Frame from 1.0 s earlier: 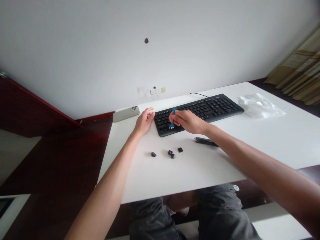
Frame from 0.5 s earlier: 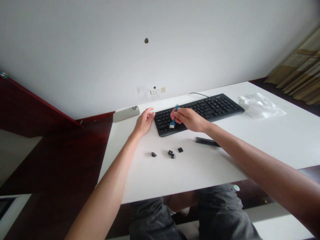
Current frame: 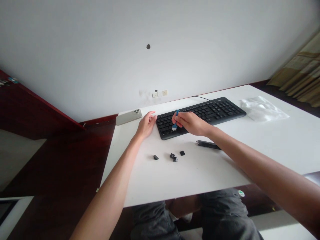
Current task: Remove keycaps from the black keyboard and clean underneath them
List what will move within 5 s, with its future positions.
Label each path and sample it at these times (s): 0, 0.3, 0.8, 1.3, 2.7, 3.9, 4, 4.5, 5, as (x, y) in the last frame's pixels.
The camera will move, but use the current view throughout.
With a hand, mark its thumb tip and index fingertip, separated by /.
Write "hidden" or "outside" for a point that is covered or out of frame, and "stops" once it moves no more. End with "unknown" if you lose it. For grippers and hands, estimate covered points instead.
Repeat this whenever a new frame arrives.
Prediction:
small blue cleaning brush: (176, 120) (176, 121) (171, 124) (176, 121) (171, 125) (172, 124) (173, 123) (176, 119) (175, 121)
right hand: (175, 117)/(176, 125) (175, 118)/(176, 126) (171, 122)/(174, 131) (175, 119)/(175, 126) (171, 122)/(170, 130) (169, 125)/(174, 131) (169, 125)/(175, 130) (171, 118)/(177, 124) (173, 122)/(173, 128)

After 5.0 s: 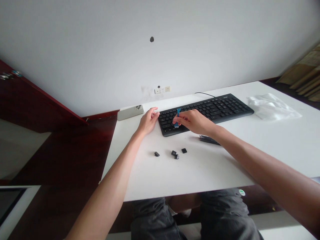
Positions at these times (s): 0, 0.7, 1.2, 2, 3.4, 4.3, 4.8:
small blue cleaning brush: (178, 118) (175, 120) (174, 121) (173, 124) (175, 118) (177, 117) (178, 116)
right hand: (175, 119)/(175, 125) (172, 123)/(171, 128) (172, 123)/(169, 128) (169, 126)/(165, 132) (174, 119)/(171, 125) (177, 117)/(175, 124) (178, 116)/(177, 124)

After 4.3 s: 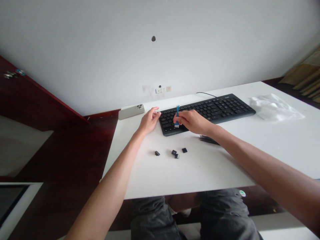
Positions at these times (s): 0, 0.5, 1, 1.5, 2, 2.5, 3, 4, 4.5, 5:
right hand: (178, 117)/(176, 124) (179, 116)/(178, 124) (178, 117)/(176, 124) (176, 118)/(175, 124) (175, 119)/(172, 125) (174, 121)/(170, 126) (175, 120)/(172, 126) (173, 121)/(174, 129) (172, 123)/(173, 131) (172, 124)/(173, 132)

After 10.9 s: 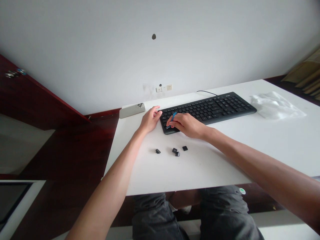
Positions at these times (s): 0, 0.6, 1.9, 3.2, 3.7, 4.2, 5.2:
black keyboard: (210, 111) (210, 111) (210, 111) (207, 110) (209, 91) (207, 95) (204, 96)
small blue cleaning brush: (172, 120) (173, 119) (181, 114) hidden hidden (253, 104) (242, 107)
left hand: (161, 112)/(160, 108) (161, 112)/(160, 108) (161, 112)/(160, 108) (161, 114)/(160, 113) (154, 105)/(150, 98) (158, 109)/(159, 106) (154, 107)/(155, 103)
right hand: (171, 122)/(168, 128) (172, 121)/(170, 127) (177, 118)/(178, 123) (234, 95)/(238, 100) unknown

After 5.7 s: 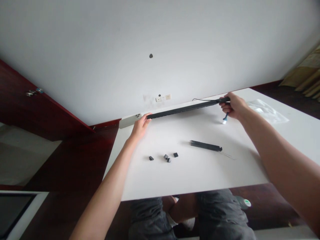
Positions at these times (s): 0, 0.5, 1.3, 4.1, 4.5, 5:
black keyboard: (188, 109) (188, 109) (185, 109) (182, 107) (188, 117) (198, 128)
small blue cleaning brush: (226, 117) (225, 117) (225, 117) (230, 111) hidden hidden
left hand: (150, 118)/(152, 115) (150, 120)/(152, 115) (148, 119)/(150, 115) (141, 113)/(143, 112) (144, 113)/(146, 119) (153, 124)/(151, 132)
right hand: (224, 98)/(225, 98) (222, 98)/(220, 98) (221, 96)/(218, 96) (217, 93)/(218, 95) (222, 95)/(223, 100) (218, 109)/(226, 113)

